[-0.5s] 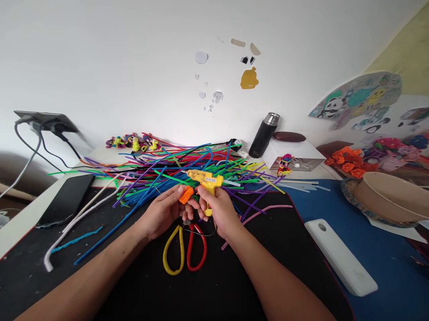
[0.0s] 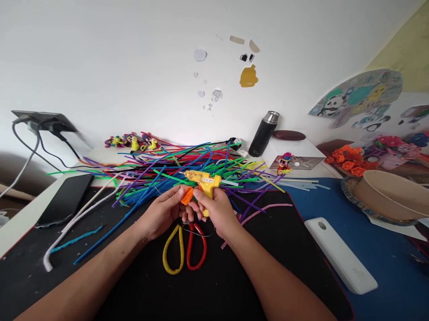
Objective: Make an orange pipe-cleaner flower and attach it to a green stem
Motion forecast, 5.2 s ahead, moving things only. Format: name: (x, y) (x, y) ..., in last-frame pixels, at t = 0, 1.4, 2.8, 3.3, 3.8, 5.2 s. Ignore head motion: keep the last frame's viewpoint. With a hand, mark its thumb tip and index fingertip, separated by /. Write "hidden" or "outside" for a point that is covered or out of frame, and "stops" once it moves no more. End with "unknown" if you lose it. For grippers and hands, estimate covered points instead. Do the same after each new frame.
orange pipe-cleaner flower: (187, 195) (186, 194) (167, 181) stops
yellow hot glue gun: (206, 182) (208, 180) (198, 186) stops
left hand: (188, 190)/(193, 201) (187, 190)/(191, 200) (166, 172)/(167, 184) stops
right hand: (192, 187)/(202, 202) (196, 184)/(200, 196) (188, 190)/(199, 213) stops

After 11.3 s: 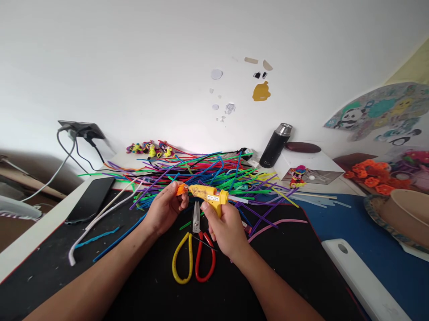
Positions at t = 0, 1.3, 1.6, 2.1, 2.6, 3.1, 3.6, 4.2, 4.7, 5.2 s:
orange pipe-cleaner flower: (182, 189) (182, 189) (181, 188) (179, 187) (179, 187) (168, 181) (120, 165) (133, 199) (154, 185) (170, 171)
yellow hot glue gun: (211, 196) (212, 196) (212, 196) (210, 197) (211, 197) (211, 196) (181, 220) (143, 256) (147, 261) (147, 261)
green pipe-cleaner stem with coiled end: (186, 226) (186, 226) (186, 226) (186, 226) (186, 226) (186, 226) (186, 226) (186, 226) (186, 226) (201, 209)
left hand: (180, 182)/(183, 189) (181, 181)/(183, 188) (180, 180)/(181, 187) (178, 179)/(180, 187) (177, 178)/(179, 187) (164, 170)/(170, 183) (109, 155)/(121, 167) (120, 190)/(140, 191) (147, 174)/(158, 177) (164, 158)/(173, 164)
right hand: (202, 202)/(207, 217) (202, 202)/(210, 221) (202, 202)/(210, 222) (201, 203)/(209, 222) (201, 203)/(209, 222) (202, 202)/(209, 218) (177, 227)/(186, 227) (143, 269)/(158, 242) (210, 208)/(208, 207) (203, 209)/(205, 205)

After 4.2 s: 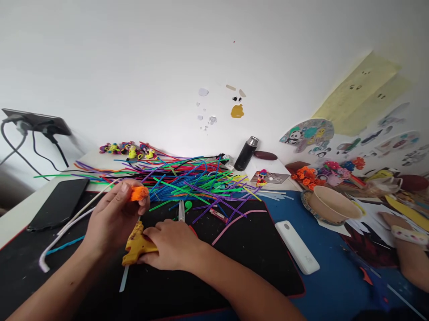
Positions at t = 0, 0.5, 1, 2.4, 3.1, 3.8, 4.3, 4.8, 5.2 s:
orange pipe-cleaner flower: (139, 193) (155, 182) (169, 171) (176, 177) (170, 173) (186, 184) (188, 186) stops
green pipe-cleaner stem with coiled end: (188, 207) (188, 207) (188, 206) (191, 211) (212, 200) (192, 176) stops
left hand: (132, 185)/(142, 187) (152, 173)/(156, 177) (167, 161)/(170, 166) (176, 167)/(177, 173) (171, 163)/(171, 171) (186, 175)/(186, 185) (189, 177)/(188, 187) (191, 179)/(190, 187) (192, 179)/(189, 188)
right hand: (133, 262)/(146, 238) (194, 204)/(192, 204) (187, 207)/(188, 203) (191, 213)/(192, 213) (215, 194)/(215, 199) (200, 178)/(200, 189) (199, 177)/(199, 187) stops

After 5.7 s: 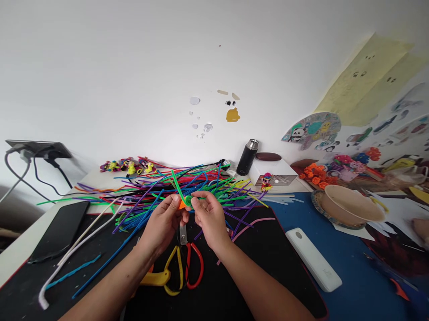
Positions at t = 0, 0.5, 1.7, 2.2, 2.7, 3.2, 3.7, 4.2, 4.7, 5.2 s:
orange pipe-cleaner flower: (183, 204) (183, 204) (193, 205) (194, 205) (192, 206) (191, 206) (193, 205) (194, 207) (193, 208) (194, 204)
green pipe-cleaner stem with coiled end: (183, 196) (181, 190) (194, 193) (193, 195) (192, 195) (192, 196) (194, 196) (194, 197) (193, 197) (193, 193)
left hand: (184, 196)/(184, 205) (184, 196)/(187, 205) (201, 205)/(196, 205) (199, 205)/(196, 206) (201, 208)/(196, 208) (201, 207)/(195, 209) (198, 204)/(194, 207) (200, 206)/(197, 210) (202, 207)/(195, 212) (197, 203)/(193, 208)
right hand: (192, 196)/(192, 197) (188, 196)/(190, 197) (207, 193)/(204, 196) (200, 198)/(198, 199) (196, 200)/(197, 200) (195, 201)/(198, 203) (205, 195)/(200, 199) (198, 199)/(197, 201) (196, 201)/(197, 203) (203, 196)/(200, 201)

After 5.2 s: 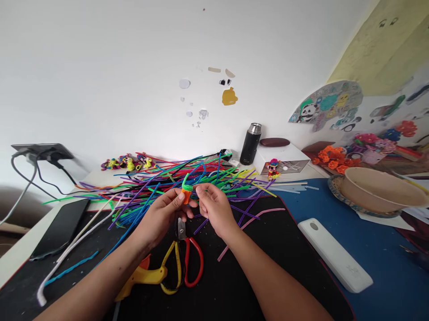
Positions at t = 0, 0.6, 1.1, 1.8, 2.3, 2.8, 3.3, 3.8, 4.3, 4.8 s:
green pipe-cleaner stem with coiled end: (186, 184) (187, 187) (186, 187) (190, 188) (191, 192) (189, 191) stops
right hand: (195, 186)/(195, 192) (189, 192)/(191, 193) (188, 193)/(193, 194) (199, 182)/(195, 184) (193, 189)/(190, 193) (190, 198)/(191, 201) (190, 200)/(192, 203) (188, 200)/(191, 205) (187, 196)/(188, 200) (186, 196)/(189, 201)

